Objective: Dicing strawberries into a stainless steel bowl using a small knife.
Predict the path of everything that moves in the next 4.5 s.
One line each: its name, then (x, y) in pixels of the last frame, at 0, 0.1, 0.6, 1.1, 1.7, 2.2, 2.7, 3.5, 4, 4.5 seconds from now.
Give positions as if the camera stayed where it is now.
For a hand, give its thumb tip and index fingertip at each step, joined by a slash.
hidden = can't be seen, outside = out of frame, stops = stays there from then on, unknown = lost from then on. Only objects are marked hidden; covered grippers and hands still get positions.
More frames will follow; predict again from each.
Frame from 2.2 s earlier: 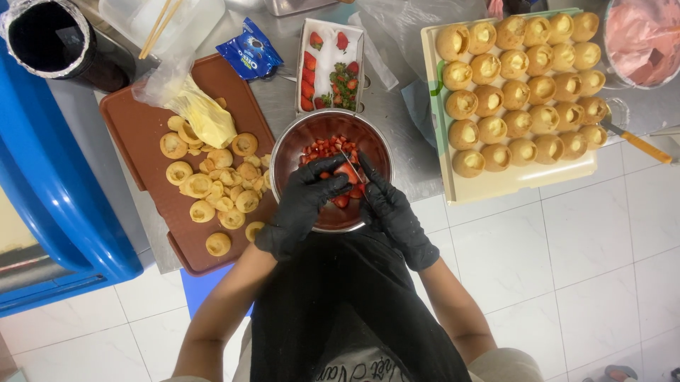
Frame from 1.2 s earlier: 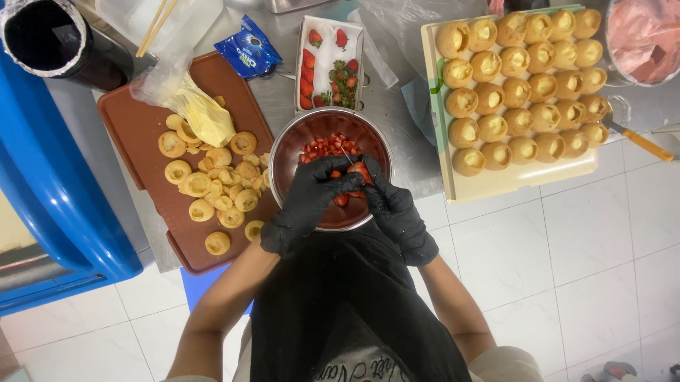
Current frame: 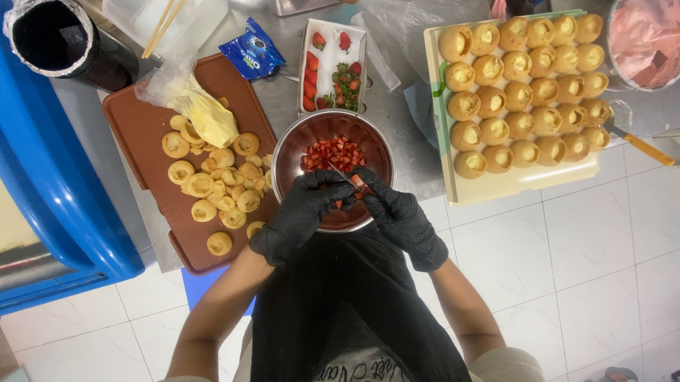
small knife: (346, 178) (344, 174) (344, 175) (336, 175) (359, 167) (340, 181) (338, 174) (338, 168) (340, 181) (350, 169)
hulled strawberry: (356, 180) (358, 181) (325, 179) (345, 182) (314, 174) (324, 175) (328, 180) (323, 176) (316, 173) (318, 165)
left hand: (346, 188)/(352, 182) (345, 188)/(352, 183) (329, 186)/(337, 176) (337, 185)/(343, 184) (327, 178)/(323, 154) (336, 183)/(335, 159) (339, 187)/(346, 172) (338, 184)/(344, 167) (336, 183)/(340, 163) (321, 171)/(328, 154)
right hand: (366, 202)/(361, 173) (362, 199)/(360, 171) (362, 196)/(360, 167) (351, 196)/(348, 167) (374, 182)/(362, 162) (361, 201)/(352, 173) (357, 199)/(352, 176) (355, 196)/(352, 172) (360, 202)/(356, 175) (368, 191)/(363, 170)

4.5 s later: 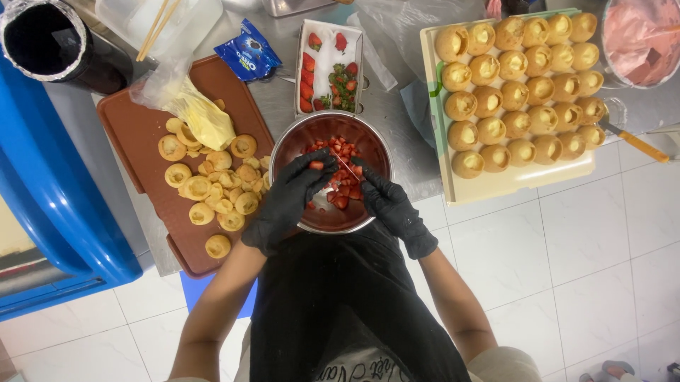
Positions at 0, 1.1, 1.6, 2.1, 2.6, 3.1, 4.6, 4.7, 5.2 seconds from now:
small knife: (348, 169) (342, 169) (348, 163) (337, 179) (335, 180) (334, 177) (342, 169) (343, 177) (334, 168)
hulled strawberry: (317, 166) (348, 169) (349, 168) (341, 178) (340, 177) (340, 180) (346, 179) (339, 177) (347, 179)
left hand: (319, 171)/(326, 154) (338, 168)/(350, 150) (333, 173)/(346, 162) (337, 189)/(342, 182) (334, 186)/(340, 175) (337, 189)/(344, 181) (338, 190)/(342, 176) (334, 187)/(338, 170) (341, 185)/(346, 172)
right hand: (367, 190)/(362, 170) (352, 192)/(355, 168) (361, 182)/(356, 159) (362, 200)/(353, 170) (358, 199)/(350, 168) (354, 198)/(349, 173) (357, 194)/(355, 167) (360, 200)/(358, 168) (354, 194)/(350, 166)

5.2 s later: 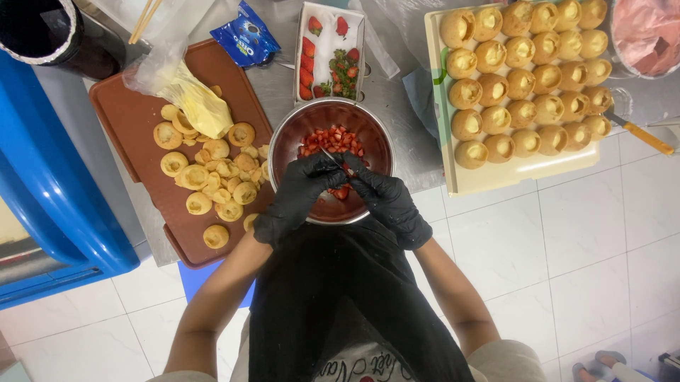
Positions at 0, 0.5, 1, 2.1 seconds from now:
small knife: (334, 160) (370, 149) (367, 155) (393, 143)
left hand: (340, 177)/(345, 164) (348, 186)/(355, 177) (364, 185)/(369, 174) (314, 54)/(315, 44)
right hand: (353, 186)/(349, 158) (389, 161)/(379, 176) (384, 167)/(373, 175) (396, 159)/(397, 132)

